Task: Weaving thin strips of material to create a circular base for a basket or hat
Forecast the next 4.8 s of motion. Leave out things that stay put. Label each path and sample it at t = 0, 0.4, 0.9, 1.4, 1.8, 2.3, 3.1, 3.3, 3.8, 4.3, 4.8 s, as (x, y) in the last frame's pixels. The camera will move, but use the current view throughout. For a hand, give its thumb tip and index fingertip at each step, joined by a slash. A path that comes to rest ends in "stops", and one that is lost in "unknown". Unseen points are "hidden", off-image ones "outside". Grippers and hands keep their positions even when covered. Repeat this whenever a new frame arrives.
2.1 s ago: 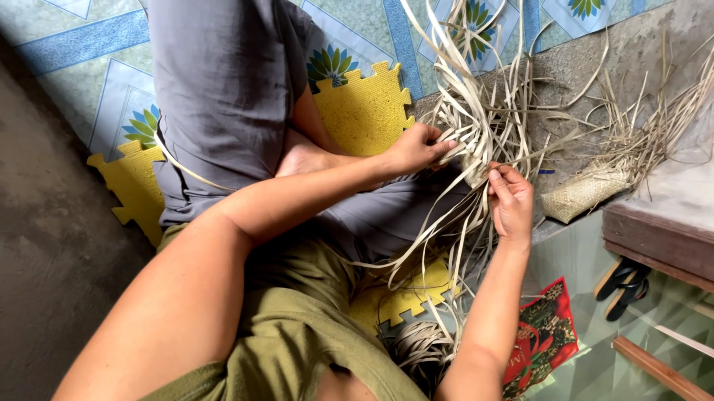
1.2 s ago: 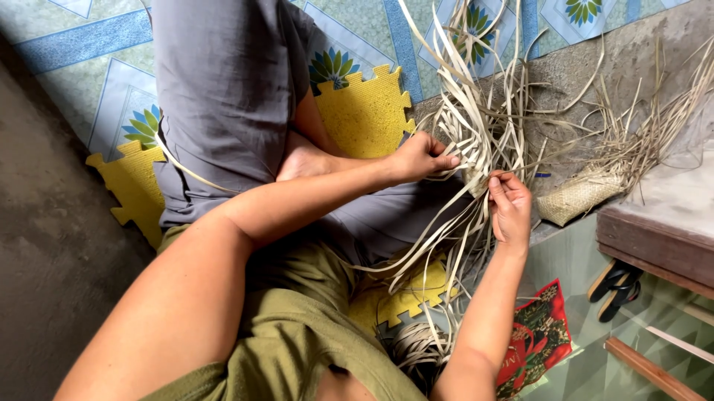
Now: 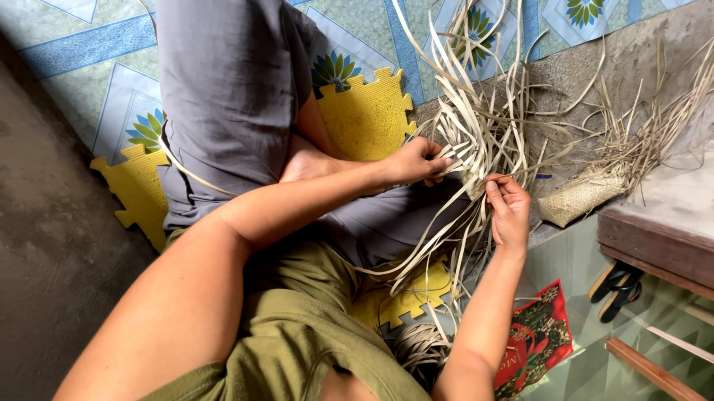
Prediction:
woven straw base with long loose strips: (475, 169) (475, 169) (472, 169) (469, 169) (471, 171) (473, 167) (483, 173) (491, 176) (465, 167) stops
left hand: (450, 165)/(444, 175) (458, 164)/(446, 175) (457, 179)/(447, 180) (453, 170)/(431, 139) (471, 172)/(468, 158) (463, 189)/(463, 187) (347, 161)/(377, 144) (261, 311)/(211, 279) (442, 185)/(452, 174) (448, 182)/(443, 184) (449, 179)/(442, 185)
right hand: (489, 180)/(490, 178) (487, 181)/(489, 179) (483, 182)/(486, 179) (473, 186)/(479, 178) (469, 182)/(471, 174) (472, 174)/(473, 175) (469, 177)/(468, 181) (467, 177)/(467, 177) (447, 188)/(463, 168) (448, 202)/(459, 199) (434, 207)/(439, 196)

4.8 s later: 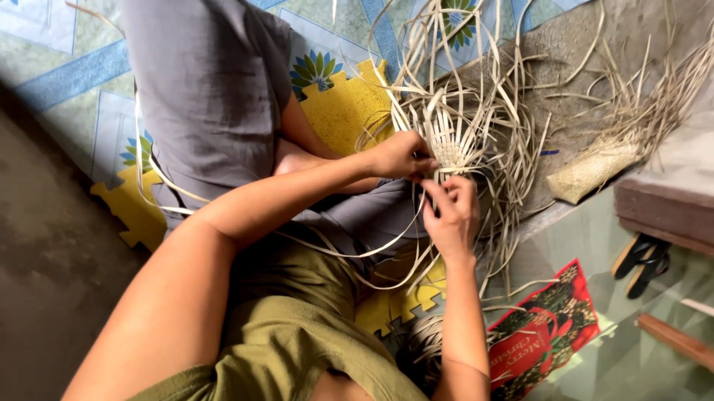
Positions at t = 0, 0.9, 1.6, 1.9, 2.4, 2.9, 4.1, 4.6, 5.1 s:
woven straw base with long loose strips: (451, 153) (453, 155) (456, 150) (458, 148) (466, 152) (454, 153) (445, 151) (460, 148) (464, 150)
left hand: (438, 165)/(431, 173) (448, 170)/(437, 167) (442, 166)/(435, 163) (448, 151)/(443, 161) (453, 170)/(449, 172) (445, 176)/(445, 177) (399, 126)/(402, 129) (437, 147)/(420, 135) (449, 150)/(438, 143)
right hand: (424, 195)/(428, 184) (409, 200)/(417, 192) (586, 322)/(570, 308) (547, 363)/(539, 359) (517, 355)/(527, 391) (456, 165)/(462, 170) (447, 168)/(448, 168) (471, 163)/(469, 160) (464, 161)/(466, 163)

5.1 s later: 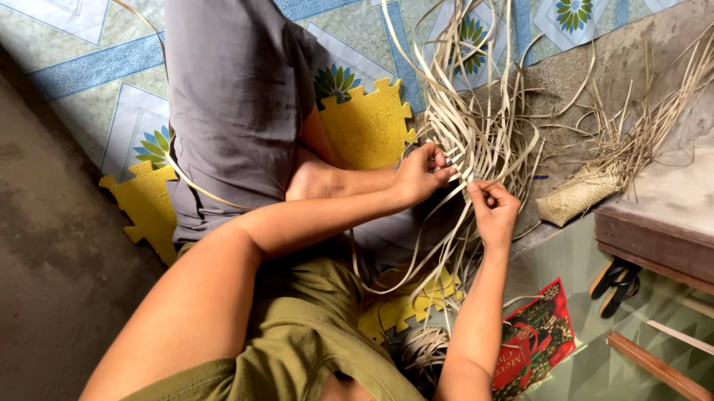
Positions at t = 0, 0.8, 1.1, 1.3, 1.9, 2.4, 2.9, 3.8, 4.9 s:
left hand: (455, 172)/(445, 164) (454, 170)/(439, 153) (454, 184)/(443, 152) (453, 185)/(440, 154) (454, 187)/(437, 150) (445, 183)/(437, 152) (440, 168)/(442, 152) (424, 171)/(424, 150) (381, 244)/(385, 243)
right hand: (468, 183)/(470, 186) (474, 182)/(473, 186) (488, 181)/(476, 178) (475, 196)/(479, 173) (459, 198)/(484, 177) (478, 291)/(499, 296) (482, 347)/(476, 331) (465, 191)/(471, 190) (519, 137)/(517, 137)

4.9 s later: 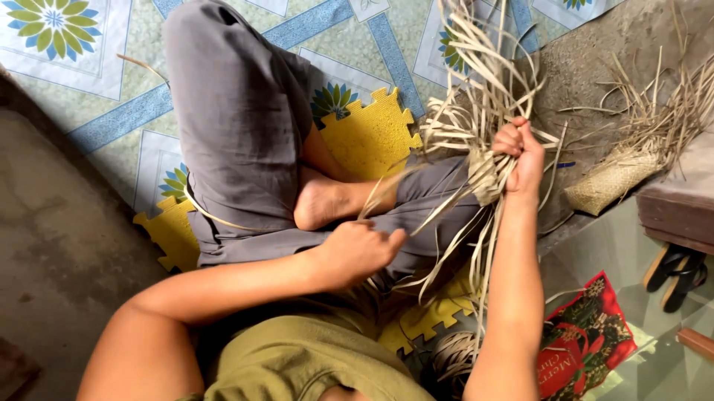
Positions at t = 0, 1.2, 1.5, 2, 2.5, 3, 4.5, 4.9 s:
woven straw base with long loose strips: (484, 169) (481, 167) (477, 167) (467, 171) (461, 172) (470, 174) (464, 184) (464, 189)
left hand: (384, 246)/(389, 244) (459, 156)/(457, 147) (455, 152)/(449, 165) (442, 165)/(444, 162) (447, 158)/(444, 163) (434, 171)/(429, 170) (452, 189)/(441, 187) (466, 197)/(449, 186)
right hand: (525, 121)/(523, 121) (519, 117)/(503, 124) (514, 121)/(498, 130) (489, 126)/(475, 123) (461, 142)/(449, 150) (532, 129)/(509, 127) (459, 163)/(466, 161) (458, 170)/(468, 166)

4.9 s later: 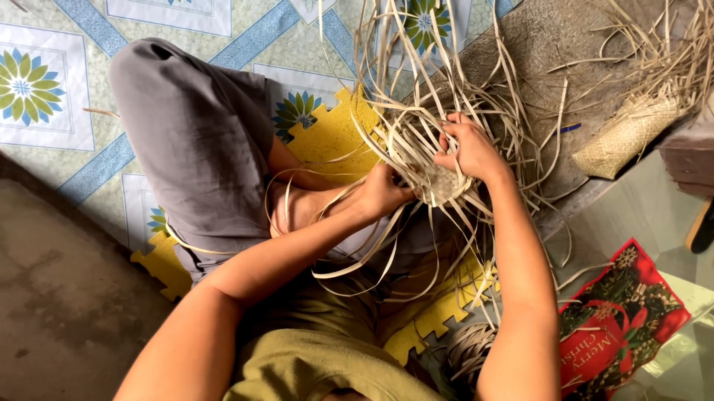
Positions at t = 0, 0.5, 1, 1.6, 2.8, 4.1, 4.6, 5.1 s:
woven straw base with long loose strips: (442, 180) (448, 174) (449, 169) (449, 162) (475, 170) (485, 182) (485, 173) (489, 178)
left hand: (438, 191)/(423, 180) (418, 187)/(415, 181) (402, 182)/(413, 174) (419, 176)/(420, 179) (451, 170)/(463, 171) (460, 181)/(472, 185) (464, 169)/(472, 171) (466, 172)/(477, 178)
right hand: (435, 160)/(446, 153) (492, 159)/(481, 138) (431, 213)/(417, 185) (439, 182)/(435, 177) (388, 219)/(378, 211) (381, 266)/(431, 233) (373, 279)/(369, 284) (433, 348)/(431, 353)

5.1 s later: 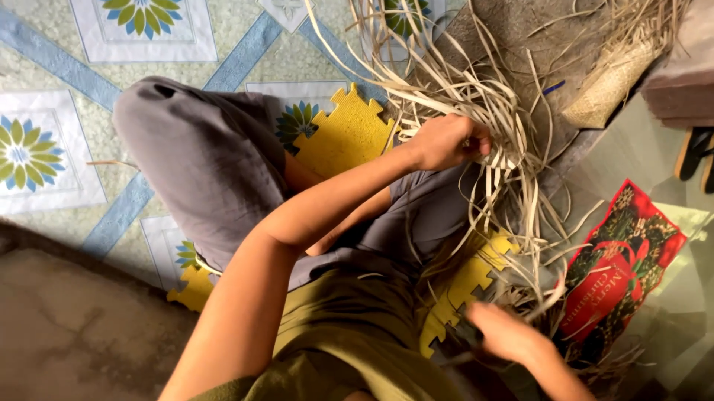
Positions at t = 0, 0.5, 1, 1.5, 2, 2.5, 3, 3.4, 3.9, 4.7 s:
woven straw base with long loose strips: (499, 154) (495, 153) (486, 157) (493, 154) (493, 153) (489, 150) (486, 148) (482, 150) (490, 151) (496, 148)
left hand: (475, 152)/(487, 156) (474, 155)/(481, 157) (465, 164)/(467, 159) (475, 168)/(475, 156) (471, 169)/(471, 159) (469, 165)/(467, 157) (482, 162)/(462, 149) (474, 176)/(472, 157) (490, 168)/(467, 159) (508, 158)/(494, 153)
right hand: (467, 319)/(465, 324) (451, 304)/(448, 307) (479, 194)/(485, 192) (483, 177)/(482, 177) (514, 167)/(514, 169) (521, 158)/(511, 163) (511, 162)/(501, 159) (508, 164)/(500, 155) (501, 165)/(505, 172) (494, 168)/(497, 169)

